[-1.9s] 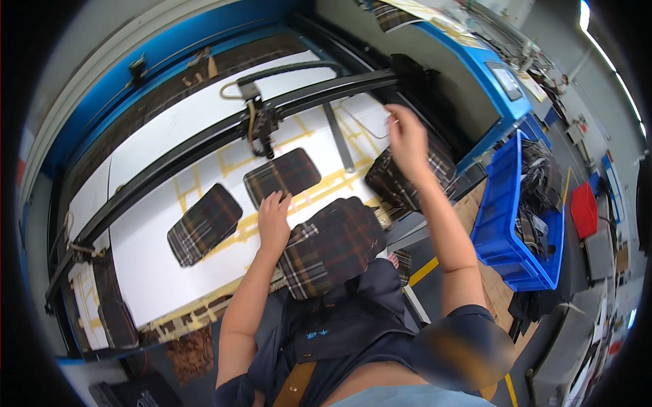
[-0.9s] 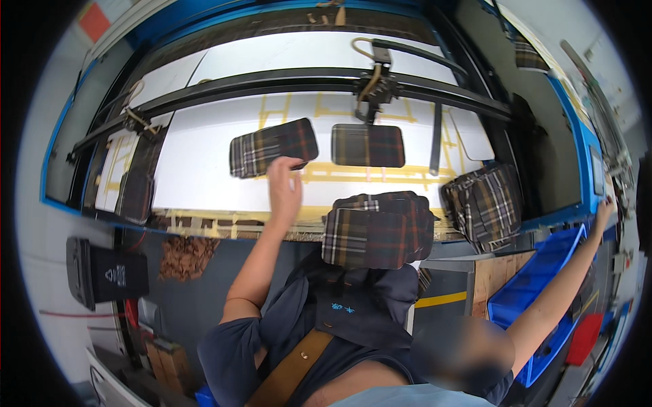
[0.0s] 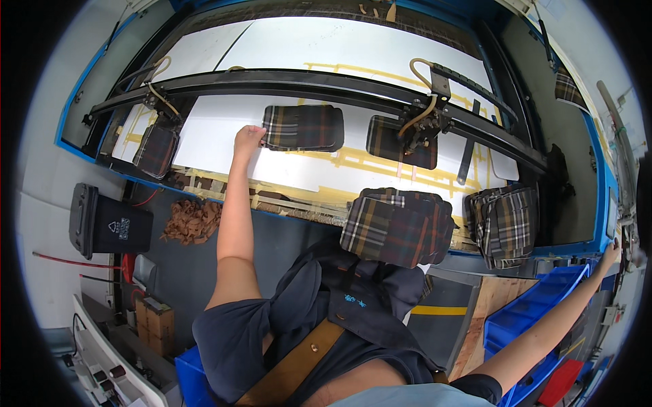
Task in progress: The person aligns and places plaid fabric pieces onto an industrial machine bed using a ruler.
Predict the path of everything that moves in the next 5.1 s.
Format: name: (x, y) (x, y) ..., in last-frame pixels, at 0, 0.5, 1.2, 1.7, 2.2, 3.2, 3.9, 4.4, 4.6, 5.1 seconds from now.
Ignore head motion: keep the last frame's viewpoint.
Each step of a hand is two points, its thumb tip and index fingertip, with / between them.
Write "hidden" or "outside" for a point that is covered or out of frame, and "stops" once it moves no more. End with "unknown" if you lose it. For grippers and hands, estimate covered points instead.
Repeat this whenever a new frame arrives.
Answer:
left hand: (266, 128)/(262, 132) (269, 124)/(262, 127) (281, 127)/(280, 131) (281, 133)/(270, 118) (368, 193)/(370, 190) (372, 195)/(378, 179) (373, 183)/(376, 180) stops
right hand: (616, 241)/(620, 235) (617, 243)/(621, 236) (618, 242)/(622, 235) (618, 244)/(622, 237) (620, 259)/(627, 255) (427, 216)/(433, 216) (429, 211)/(434, 220) stops

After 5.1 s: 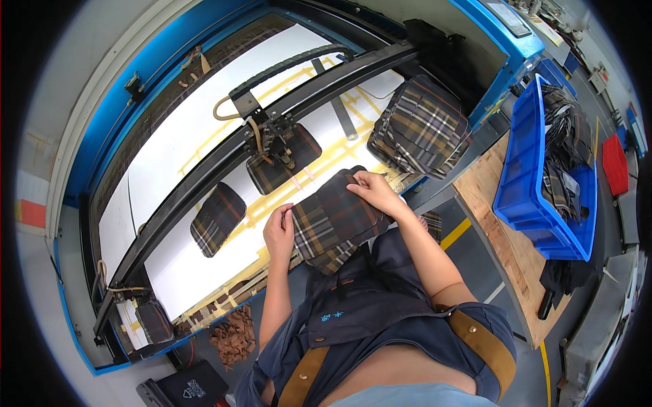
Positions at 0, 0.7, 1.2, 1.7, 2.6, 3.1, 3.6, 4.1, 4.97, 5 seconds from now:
metal ruler: (338, 105) (338, 105) (338, 105) (338, 105) (338, 105) (338, 105) (335, 102) (316, 116) (289, 155) (289, 155)
dark plaid fabric piece with tan stripes: (284, 161) (284, 161) (281, 159) (219, 219) stops
dark plaid fabric piece with white stripes: (337, 215) (336, 215) (338, 216) (338, 216) (289, 157) stops
left hand: (290, 210)/(290, 207) (260, 189)/(249, 182) (249, 176)/(245, 181) (200, 237)/(202, 239) (263, 178)/(259, 171) (264, 179)/(261, 173) (288, 181)/(291, 171) (294, 176)/(290, 172) stops
right hand: (350, 188)/(356, 188) (353, 187)/(358, 189) (353, 188)/(356, 188) (356, 187)/(361, 189) (309, 133)/(308, 123) (309, 132)/(308, 128) (345, 122)/(349, 117) (327, 128)/(329, 124) (302, 168)/(303, 158) (302, 168)/(303, 159)

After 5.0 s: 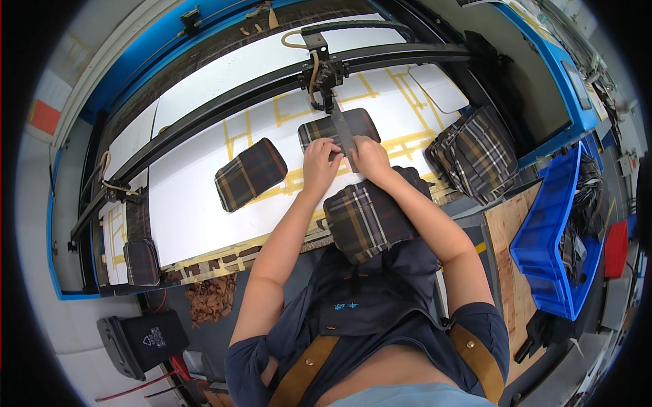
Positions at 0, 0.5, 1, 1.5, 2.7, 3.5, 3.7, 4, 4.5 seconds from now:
metal ruler: (343, 132) (342, 132) (345, 133) (346, 134) (345, 134) (345, 134) (346, 133) (342, 134) (393, 107)
left hand: (341, 156)/(336, 152) (342, 155)/(342, 145) (348, 159)/(349, 145) (347, 158)/(348, 145) (330, 169)/(343, 154) stops
right hand: (352, 150)/(356, 141) (357, 146)/(356, 136) (367, 133)/(377, 135) (369, 134)/(378, 135) (374, 139)/(384, 141) (371, 145)/(374, 130) (356, 145)/(360, 145) (348, 148)/(355, 153) (418, 115)/(419, 114)

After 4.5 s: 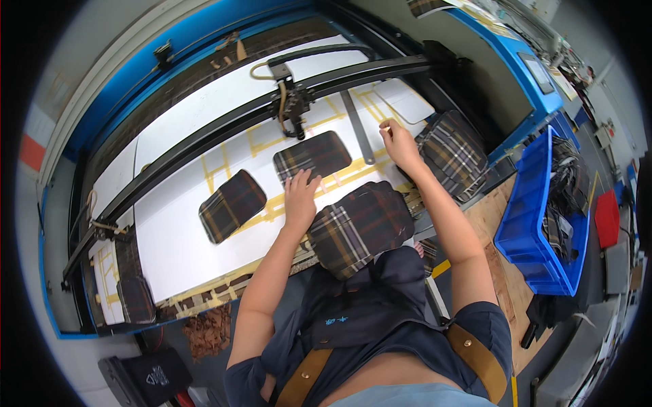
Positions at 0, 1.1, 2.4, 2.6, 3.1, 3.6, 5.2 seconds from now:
left hand: (308, 193)/(319, 177) (306, 193)/(312, 181) (349, 222)/(341, 198) (337, 227)/(330, 202) (315, 210)/(314, 201) (319, 206)/(318, 203) (320, 206)/(320, 203)
right hand: (383, 131)/(385, 130) (549, 92)/(541, 74) (380, 209)/(383, 206) (382, 201)/(384, 200) (370, 198)/(370, 197) stops

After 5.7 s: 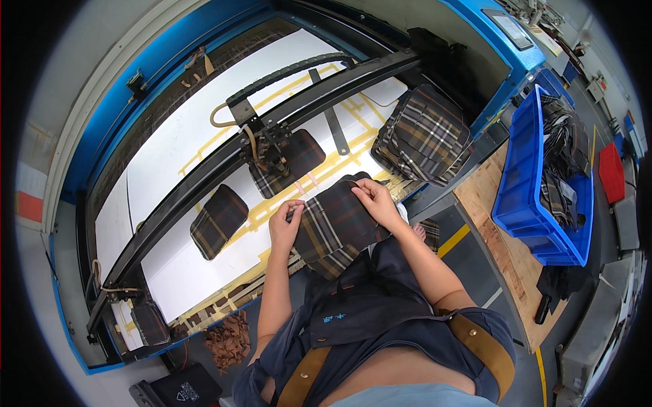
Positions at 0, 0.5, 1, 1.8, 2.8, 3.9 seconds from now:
dark plaid fabric piece with white stripes: (288, 164) (288, 164) (288, 164) (288, 164) (287, 163) (220, 223)
dark plaid fabric piece with white stripes: (339, 217) (340, 217) (340, 217) (341, 217) (333, 222) (295, 176)
left hand: (302, 207)/(301, 204) (302, 206)/(301, 203) (302, 206)/(301, 203) (303, 206)/(302, 203) (262, 176)/(254, 174) (259, 196)/(261, 188)

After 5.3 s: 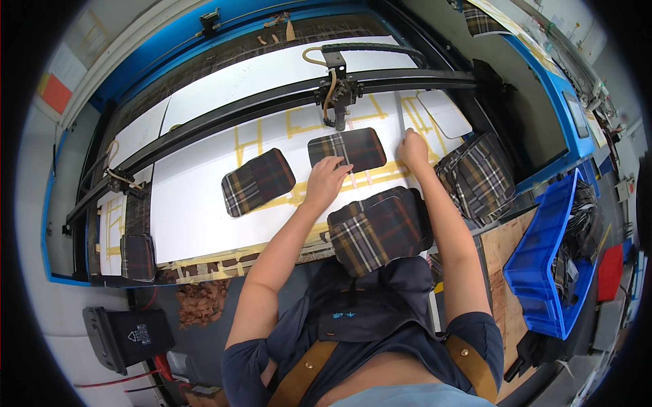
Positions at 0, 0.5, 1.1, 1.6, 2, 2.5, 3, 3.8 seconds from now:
metal ruler: (400, 124) (355, 149) (351, 148) (354, 151) (354, 151) (353, 151) (353, 151) (379, 137)
right hand: (405, 140)/(409, 140) (361, 164)/(364, 151) (358, 166)/(361, 151) (378, 150)/(386, 153) (378, 150)/(388, 153) (382, 152)/(388, 155) (377, 155)/(382, 153) (389, 149)/(394, 154)

